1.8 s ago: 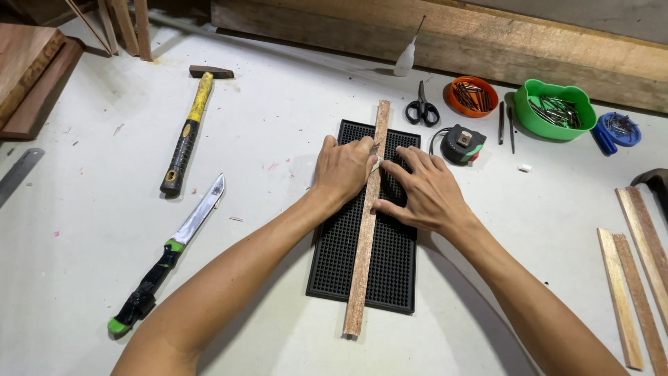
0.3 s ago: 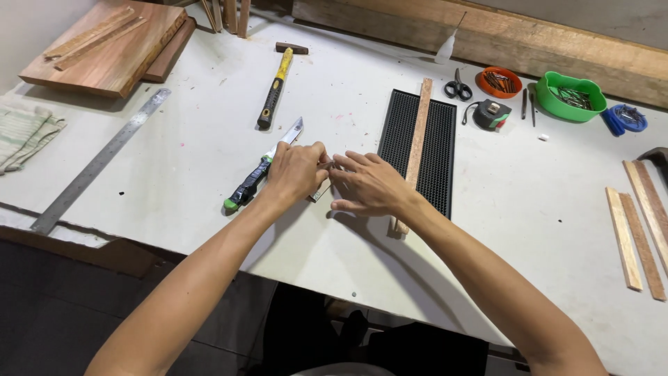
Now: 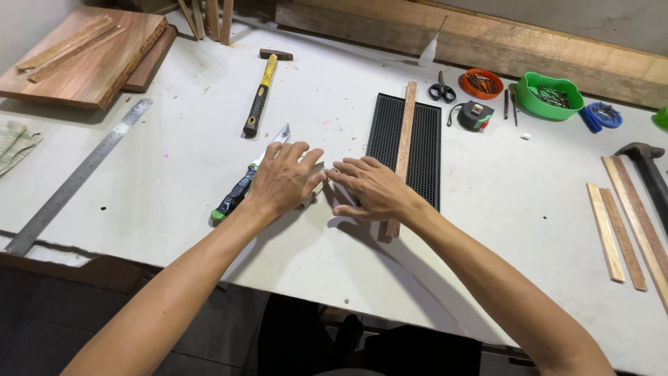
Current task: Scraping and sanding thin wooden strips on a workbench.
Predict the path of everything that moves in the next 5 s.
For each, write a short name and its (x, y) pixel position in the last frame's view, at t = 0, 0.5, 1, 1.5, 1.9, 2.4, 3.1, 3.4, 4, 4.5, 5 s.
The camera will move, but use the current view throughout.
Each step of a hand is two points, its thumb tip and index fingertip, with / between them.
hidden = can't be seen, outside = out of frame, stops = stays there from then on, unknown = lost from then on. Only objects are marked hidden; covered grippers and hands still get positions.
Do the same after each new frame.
long reddish-brown wooden strip: (402, 159) (402, 159) (402, 157) (397, 166) (459, 185) (477, 176) (471, 181) (456, 175) (456, 175) (464, 176) (462, 167)
folded piece of maroon sandpaper: (311, 190) (305, 185) (305, 185) (305, 185) (305, 185) (305, 185) (305, 185) (303, 185) (300, 184) (357, 159) (344, 135)
left hand: (322, 176)/(318, 152) (397, 160)/(384, 152) (410, 158)/(394, 146) (407, 165)/(389, 150) (410, 172)/(397, 158) (421, 179)/(416, 160) (387, 179)/(375, 148) (332, 189)/(310, 148) (298, 182)/(296, 158) (349, 159)/(354, 154) (353, 132)/(339, 121)
right hand: (333, 214)/(329, 171) (406, 175)/(414, 136) (404, 175)/(415, 135) (395, 124)/(393, 126) (436, 149)/(431, 149) (448, 172)/(445, 169) (388, 177)/(382, 148) (338, 189)/(319, 149) (315, 186)/(300, 157) (382, 162)/(384, 140) (377, 151)/(378, 146)

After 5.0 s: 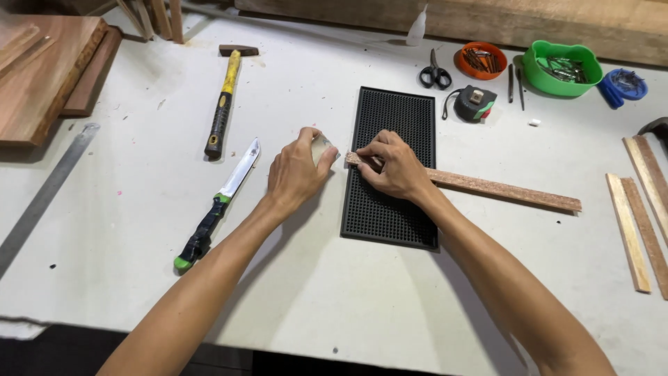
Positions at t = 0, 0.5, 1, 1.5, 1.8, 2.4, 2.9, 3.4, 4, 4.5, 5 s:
folded piece of maroon sandpaper: (323, 149) (349, 138) (342, 134) (338, 143) (332, 129) (329, 122) (340, 138) (343, 139) (345, 137) (346, 143) (351, 147)
left hand: (332, 149)/(314, 135) (356, 135)/(344, 135) (353, 134)/(341, 132) (349, 147)/(337, 146) (344, 130)/(334, 134) (343, 121)/(332, 123) (357, 143)/(340, 140) (355, 141)/(339, 143) (357, 140)/(341, 139) (357, 147)/(343, 144) (360, 148)/(346, 148)

